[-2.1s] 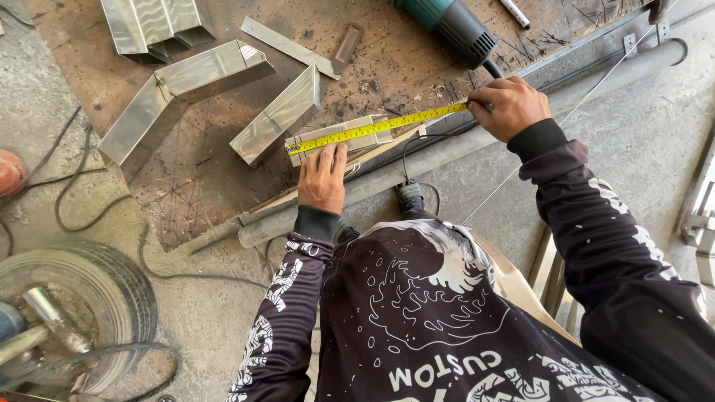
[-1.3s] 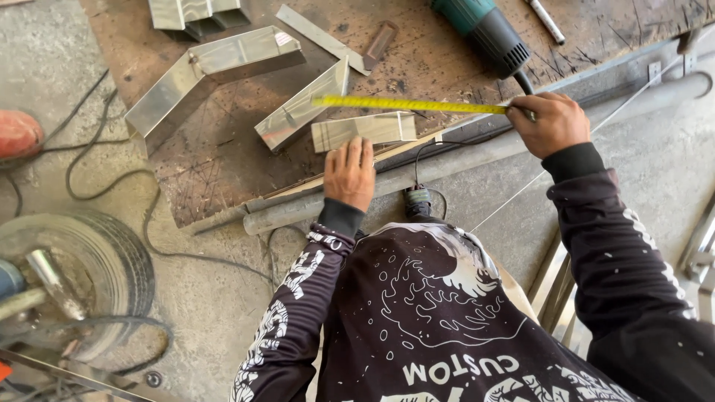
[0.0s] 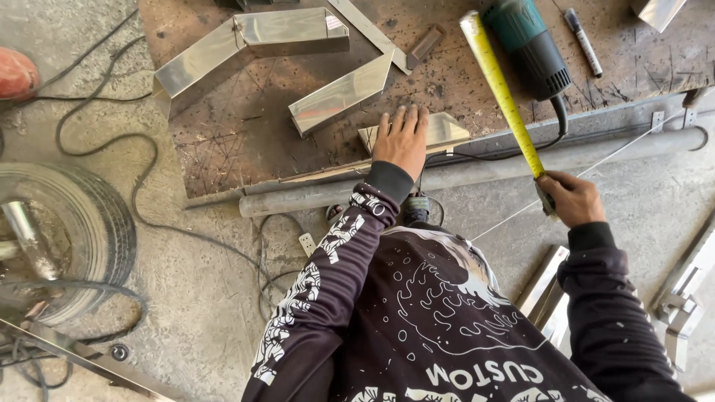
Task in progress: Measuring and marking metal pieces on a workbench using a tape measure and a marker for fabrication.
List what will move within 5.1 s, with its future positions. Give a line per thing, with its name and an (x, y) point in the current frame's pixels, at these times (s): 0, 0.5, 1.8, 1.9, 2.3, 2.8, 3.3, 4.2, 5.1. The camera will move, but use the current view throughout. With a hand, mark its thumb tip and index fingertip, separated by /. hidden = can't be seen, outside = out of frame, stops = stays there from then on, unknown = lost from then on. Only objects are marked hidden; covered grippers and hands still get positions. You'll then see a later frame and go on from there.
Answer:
yellow tape measure: (545, 192) (479, 201) (567, 154) (569, 153) (553, 174) (508, 211) (552, 163) (512, 140) (515, 132)
short mitered steel tube with marker lines: (416, 133) (417, 132) (417, 132) (417, 131) (403, 148) (395, 147) (378, 129) stops
left hand: (417, 136)/(423, 108) (433, 189)/(435, 170) (414, 159)/(395, 114) (423, 161)/(413, 109) (393, 168)/(415, 146) (389, 173)/(407, 142) (358, 147)/(369, 127) (321, 97)/(331, 80) (326, 102)/(331, 98)
right hand: (542, 181)/(541, 175) (469, 197)/(465, 186) (566, 153)/(562, 146) (569, 153)/(563, 148) (549, 168)/(542, 172) (494, 204)/(494, 199) (551, 156)/(543, 160) (505, 137)/(508, 134) (507, 131)/(509, 126)

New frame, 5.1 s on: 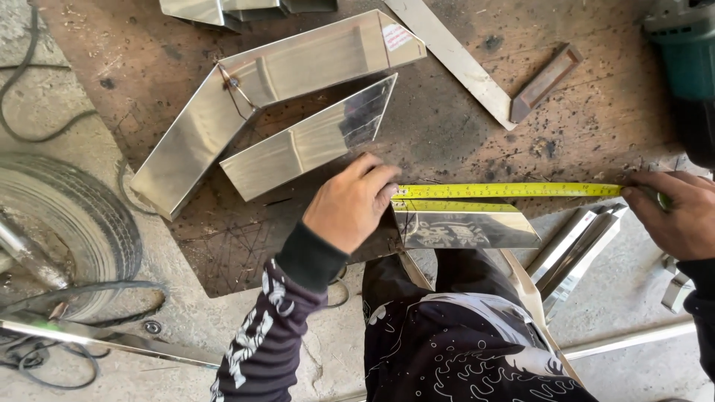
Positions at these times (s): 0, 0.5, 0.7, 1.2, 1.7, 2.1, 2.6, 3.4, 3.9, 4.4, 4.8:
yellow tape measure: (639, 192) (641, 196) (641, 200) (635, 195) (634, 193) (630, 200) (648, 194) (665, 207) (654, 236) (643, 239) (643, 250)
short mitered steel tube with marker lines: (465, 226) (464, 223) (460, 221) (465, 225) (453, 212) (453, 209) (458, 214) (460, 224) (457, 226) (464, 227) (452, 217)
left hand: (394, 190)/(395, 173) (492, 249)/(493, 210) (488, 244)/(489, 214) (489, 239)/(489, 240) (477, 244)/(478, 208) (473, 239)/(478, 207) (481, 238)/(477, 210) (489, 264)/(495, 241) (484, 253)/(485, 247) (489, 255)/(492, 245) (465, 242)/(470, 232)
right hand: (628, 189)/(629, 179) (629, 193)/(628, 178) (632, 196)/(631, 184) (622, 193)/(621, 178) (623, 188)/(619, 174) (624, 193)/(616, 183) (636, 193)/(628, 178) (660, 205)/(645, 190) (649, 235)/(635, 218) (641, 243)/(628, 227) (640, 250)/(633, 233)

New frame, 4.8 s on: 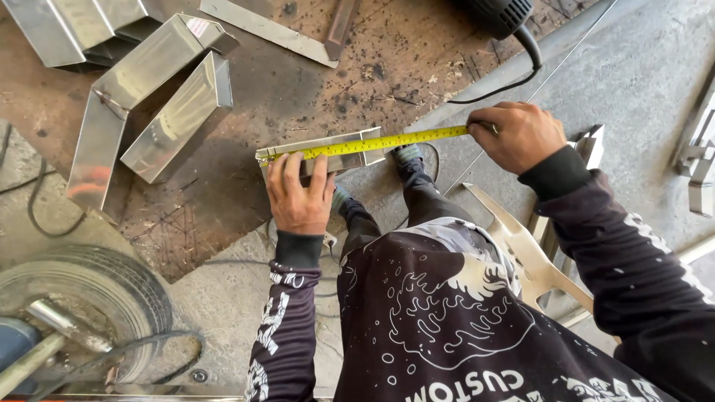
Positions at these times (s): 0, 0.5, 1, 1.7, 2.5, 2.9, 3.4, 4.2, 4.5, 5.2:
yellow tape measure: (480, 128) (501, 120) (503, 120) (499, 118) (500, 125) stops
left hand: (331, 170)/(320, 157) (314, 165)/(306, 155) (304, 162)/(305, 156) (308, 165)/(307, 162) stops
right hand: (474, 128)/(470, 118) (490, 118)/(492, 112) (492, 120)/(491, 113) (490, 117)/(489, 111) (489, 123)/(491, 119) stops

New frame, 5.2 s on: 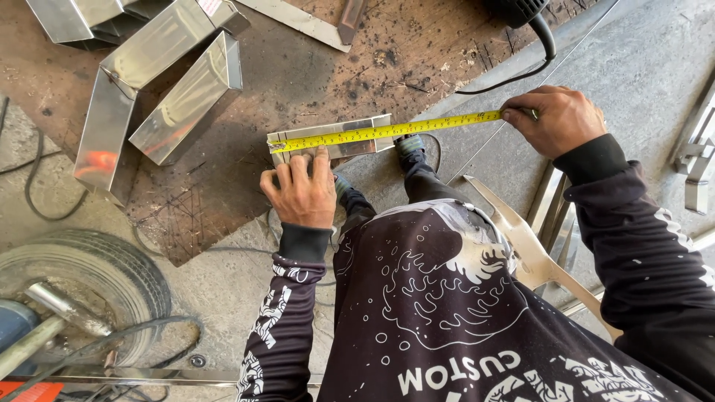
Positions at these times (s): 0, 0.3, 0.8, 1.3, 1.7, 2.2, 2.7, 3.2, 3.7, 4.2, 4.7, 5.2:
yellow tape measure: (515, 114) (516, 114) (520, 112) (521, 111) (522, 112) (528, 112) (530, 110) (564, 143) (473, 237) (465, 244) (495, 236) (509, 235)
short mitered steel tube with marker lines: (331, 141) (328, 141) (325, 144) (323, 144) (326, 143) (327, 141) (326, 143) (337, 146) (292, 153) (267, 186) (276, 155) (276, 149)
left hand: (320, 151)/(320, 150) (321, 153)/(320, 151) (316, 157)/(319, 150) (315, 158)/(319, 148) (318, 155)/(319, 150) (318, 151)/(319, 149) (326, 156)/(317, 148) (363, 156)/(348, 110) (279, 151)/(283, 127) (254, 194)/(263, 158) (308, 152)/(265, 126) (305, 147)/(265, 108)
right hand: (506, 111)/(506, 107) (507, 111)/(507, 108) (510, 111)/(512, 105) (511, 111)/(514, 105) (511, 111)/(516, 107) (515, 110)/(518, 107) (519, 110)/(520, 106) (555, 130)/(554, 120) (456, 229)/(449, 219) (446, 236)/(442, 226) (484, 225)/(486, 212) (506, 220)/(503, 209)

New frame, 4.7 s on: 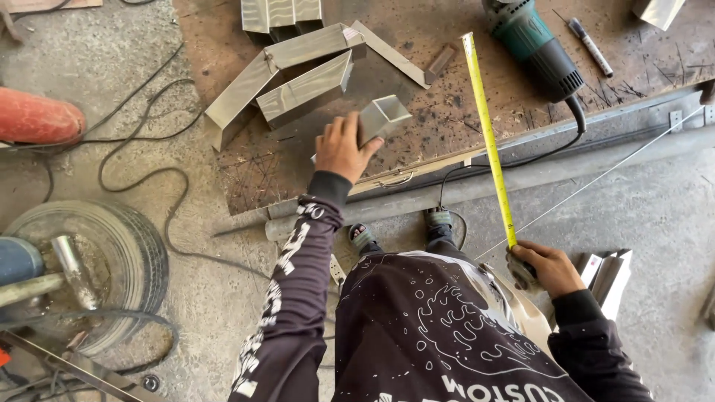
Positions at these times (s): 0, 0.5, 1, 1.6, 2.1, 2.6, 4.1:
yellow tape measure: (521, 266) (533, 271) (535, 264) (524, 270) (505, 254) (472, 216) (566, 131)
short mitered steel tube with marker lines: (366, 125) (366, 125) (358, 101) (322, 69) (388, 145) (382, 143) (382, 146)
left hand: (382, 143)/(356, 116) (379, 141)/(360, 108) (363, 121)/(343, 105) (329, 94)/(313, 69) (389, 137)/(385, 130) (452, 231)/(442, 215) (406, 163)/(397, 123)
right hand: (512, 251)/(514, 244) (532, 253)/(530, 249) (558, 231)/(541, 233) (532, 247)/(528, 249) (498, 239)/(497, 234) (459, 224)/(468, 196) (557, 131)/(557, 124)

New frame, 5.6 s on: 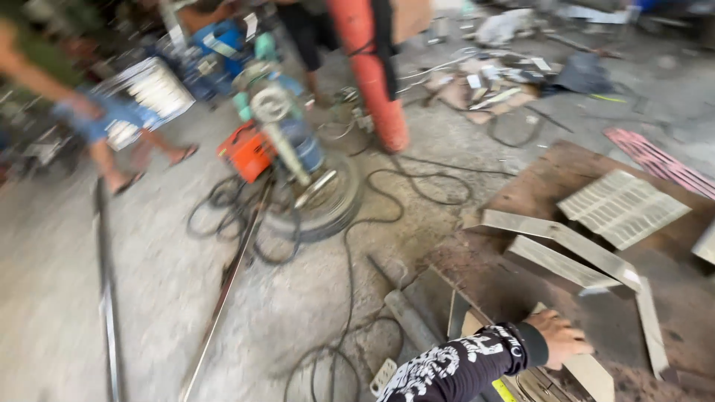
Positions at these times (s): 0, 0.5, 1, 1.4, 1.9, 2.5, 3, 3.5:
short mitered steel tube with marker lines: (575, 357) (557, 362) (571, 346) (575, 364) outside (636, 386) (584, 344) (574, 307)
left hand: (560, 371)/(593, 352) (541, 361)/(563, 356) (564, 373)/(558, 333) (558, 377)/(582, 351) (634, 382)/(621, 385) outside/(616, 360) (567, 359)/(580, 327) (560, 320)/(573, 298)

